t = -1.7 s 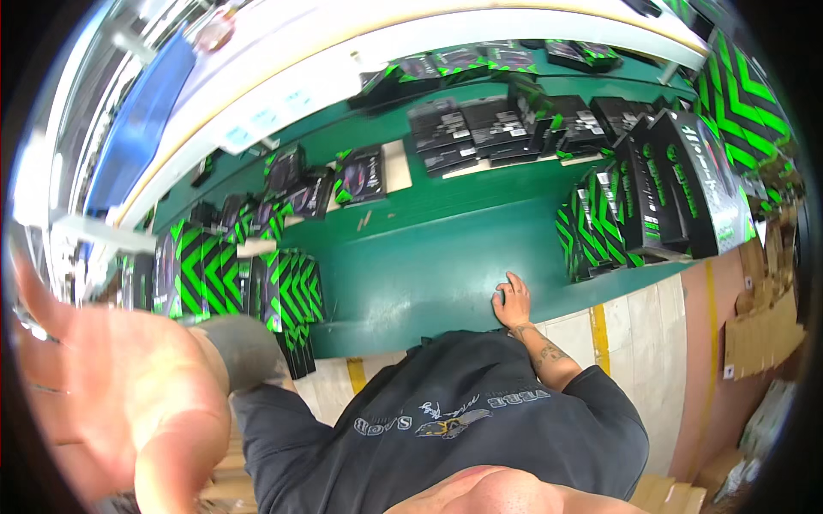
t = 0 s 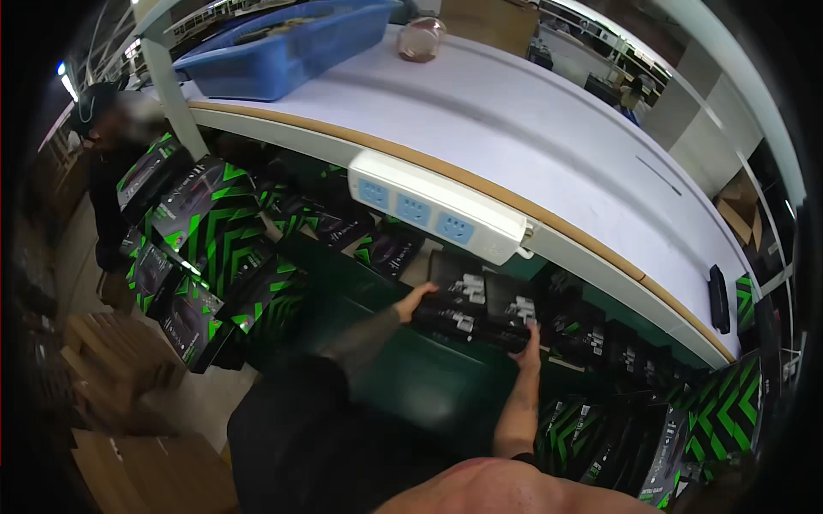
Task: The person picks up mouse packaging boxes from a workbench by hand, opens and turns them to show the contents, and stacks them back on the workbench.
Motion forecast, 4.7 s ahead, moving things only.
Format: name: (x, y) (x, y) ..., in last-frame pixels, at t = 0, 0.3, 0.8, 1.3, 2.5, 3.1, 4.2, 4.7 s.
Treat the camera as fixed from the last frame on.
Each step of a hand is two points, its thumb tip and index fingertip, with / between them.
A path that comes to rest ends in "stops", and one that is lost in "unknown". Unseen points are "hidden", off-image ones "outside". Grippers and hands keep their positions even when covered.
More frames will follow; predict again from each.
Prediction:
black and green mouse box: (457, 281) (376, 359) (350, 369) (353, 387) (354, 383) (355, 384) (341, 377) (351, 386)
black and green mouse box: (511, 302) (395, 422) (364, 487) (399, 466) (330, 450) (354, 442) (408, 438) (387, 433)
black and green mouse box: (450, 319) (352, 403) (340, 437) stops
black and green mouse box: (504, 334) (401, 438) (380, 454) stops
left hand: (435, 288)/(442, 294) (350, 371)/(355, 354) (336, 373)/(323, 346) (348, 421)/(341, 373) (328, 377)/(328, 381) (333, 380)/(332, 374) (322, 393)/(321, 377) (332, 421)/(332, 402)
right hand: (530, 323)/(519, 323) (447, 412)/(451, 403) (446, 416)/(471, 406) (447, 405)/(479, 395) (420, 400)/(453, 380) (434, 382)/(450, 366) (353, 398)/(365, 381) (449, 396)/(473, 364)

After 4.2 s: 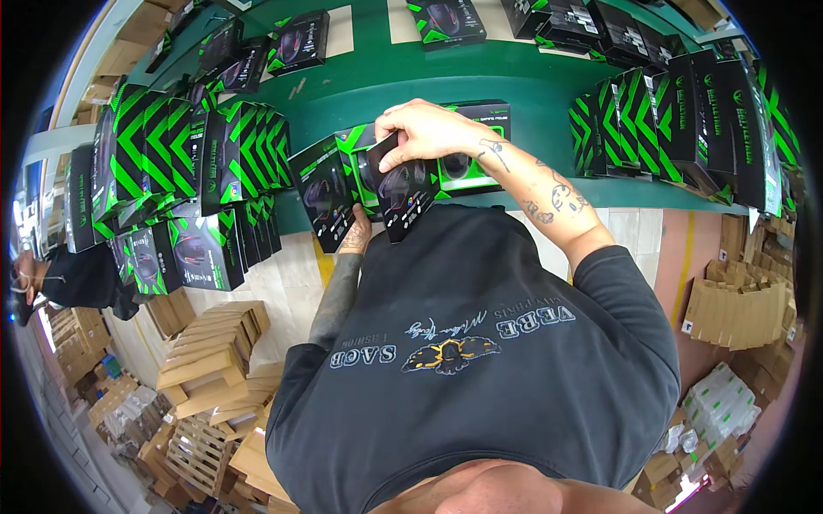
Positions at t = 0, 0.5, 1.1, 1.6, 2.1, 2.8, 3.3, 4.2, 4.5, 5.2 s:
black and green mouse box: (366, 167) (387, 171) (388, 150) (289, 44) stops
black and green mouse box: (471, 148) (440, 132) (464, 128) (368, 13) stops
black and green mouse box: (378, 200) (378, 200) (378, 200) (378, 200) (379, 167) (398, 166) (384, 152) (380, 156) (379, 170) (390, 174)
black and green mouse box: (442, 175) (442, 175) (442, 175) (442, 175) (436, 132) (472, 136) (456, 144) (434, 158) (423, 166) (475, 205)
left hand: (365, 205)/(355, 191) (395, 226)/(383, 207) (381, 202)/(367, 169) (372, 159)/(340, 129) (377, 195)/(361, 177) (398, 185)/(378, 154) (400, 198)/(365, 157) (370, 189)/(372, 200) (378, 212)/(384, 210) (369, 213)/(365, 204)
right hand: (386, 170)/(388, 145) (492, 120)/(496, 73) (495, 156)/(496, 135) (458, 74)/(475, 57) (483, 132)/(491, 105) (483, 131)/(507, 99) (458, 140)/(479, 118) (410, 127)/(412, 104) (411, 148)/(421, 130) (440, 198)/(433, 188)

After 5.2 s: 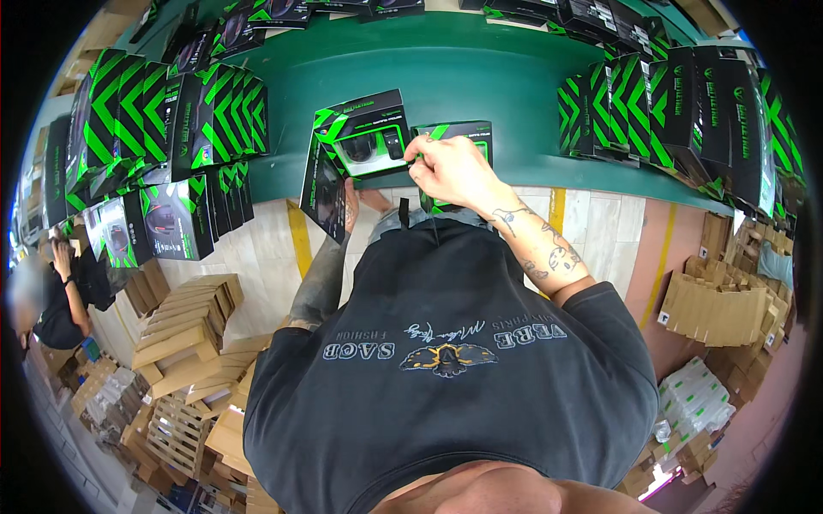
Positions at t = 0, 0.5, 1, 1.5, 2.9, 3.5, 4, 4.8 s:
black and green mouse box: (366, 136) (365, 138) (363, 135) (363, 133) (371, 90) outside outside outside
black and green mouse box: (455, 161) (462, 147) (475, 147) (481, 117) (456, 92) outside stops
black and green mouse box: outside outside outside outside outside outside outside (553, 19)
left hand: (344, 181)/(341, 173) (358, 175)/(374, 168) (352, 176)/(369, 167) (357, 180)/(362, 176) (352, 121)/(331, 107) outside outside (451, 70)/(461, 37)
right hand: (418, 164)/(412, 153) (441, 172)/(433, 165) (424, 143)/(418, 135) (425, 159)/(414, 143) (476, 123)/(477, 104) (418, 36)/(417, 33) (510, 181)/(511, 181) unknown

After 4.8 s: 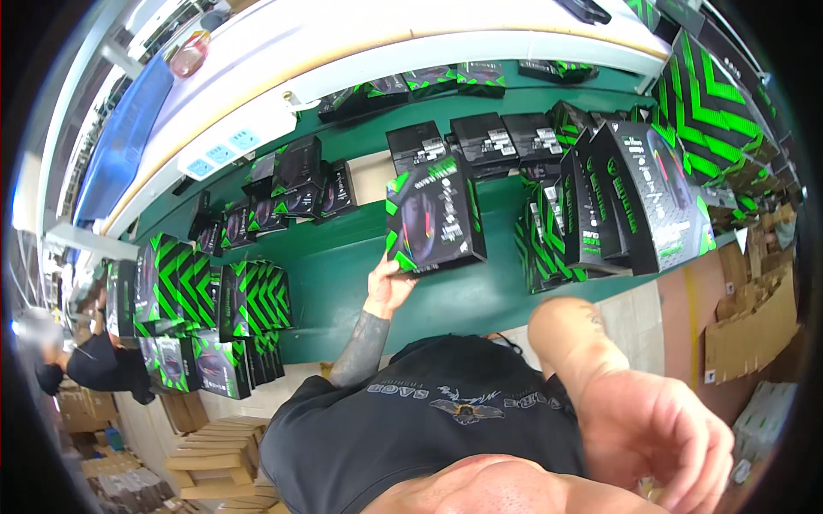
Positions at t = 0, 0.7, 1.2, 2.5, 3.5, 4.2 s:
black and green mouse box: (435, 215) (460, 215) (469, 238) (384, 220) (330, 145) (330, 145)
black and green mouse box: (417, 145) (417, 145) (417, 145) (417, 145) (409, 146) (420, 253)
black and green mouse box: (412, 184) (412, 184) (412, 184) (412, 184) (416, 174) (434, 258)
left hand: (396, 266)/(404, 232) (417, 267)/(420, 223) (428, 296)/(409, 237) (361, 235)/(366, 234) (388, 171)/(391, 170) (433, 297)/(401, 258)
right hand: outside outside (520, 272)/(471, 251) (473, 284)/(469, 276) (495, 301)/(492, 303) (474, 267)/(469, 272)

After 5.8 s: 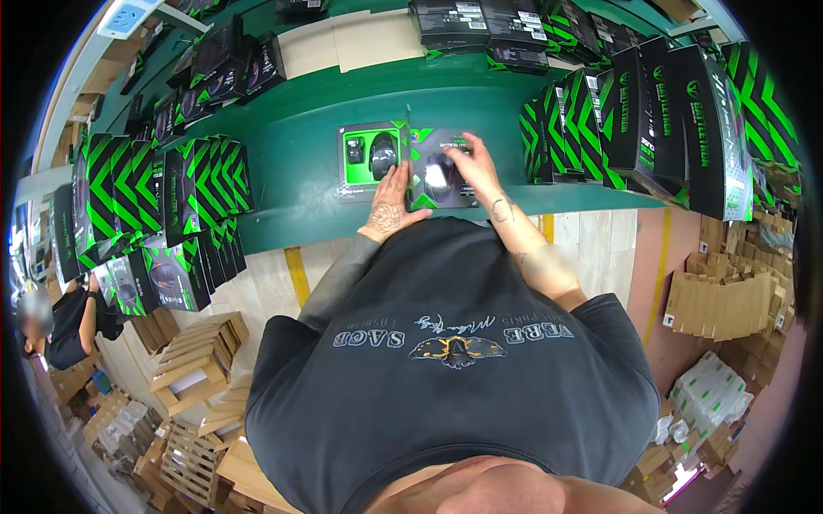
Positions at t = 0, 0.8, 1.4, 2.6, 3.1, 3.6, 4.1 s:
black and green mouse box: (373, 161) (375, 161) (376, 162) (367, 160) (370, 159) (245, 61) (222, 80)
black and green mouse box: (444, 168) (447, 165) (444, 160) (440, 163) (440, 161) (328, 38) (298, 40)
left hand: (428, 213)/(403, 161) (416, 201)/(407, 161) (410, 193)/(402, 158) (390, 211)/(363, 178) (355, 183)/(343, 172) (212, 100)/(187, 113) (376, 176)/(356, 161)
right hand: (449, 149)/(469, 137) (452, 130)/(439, 127) (478, 161)/(477, 165) (487, 165)/(481, 167) (460, 181)/(467, 160) (384, 64)/(381, 42) (491, 202)/(488, 196)

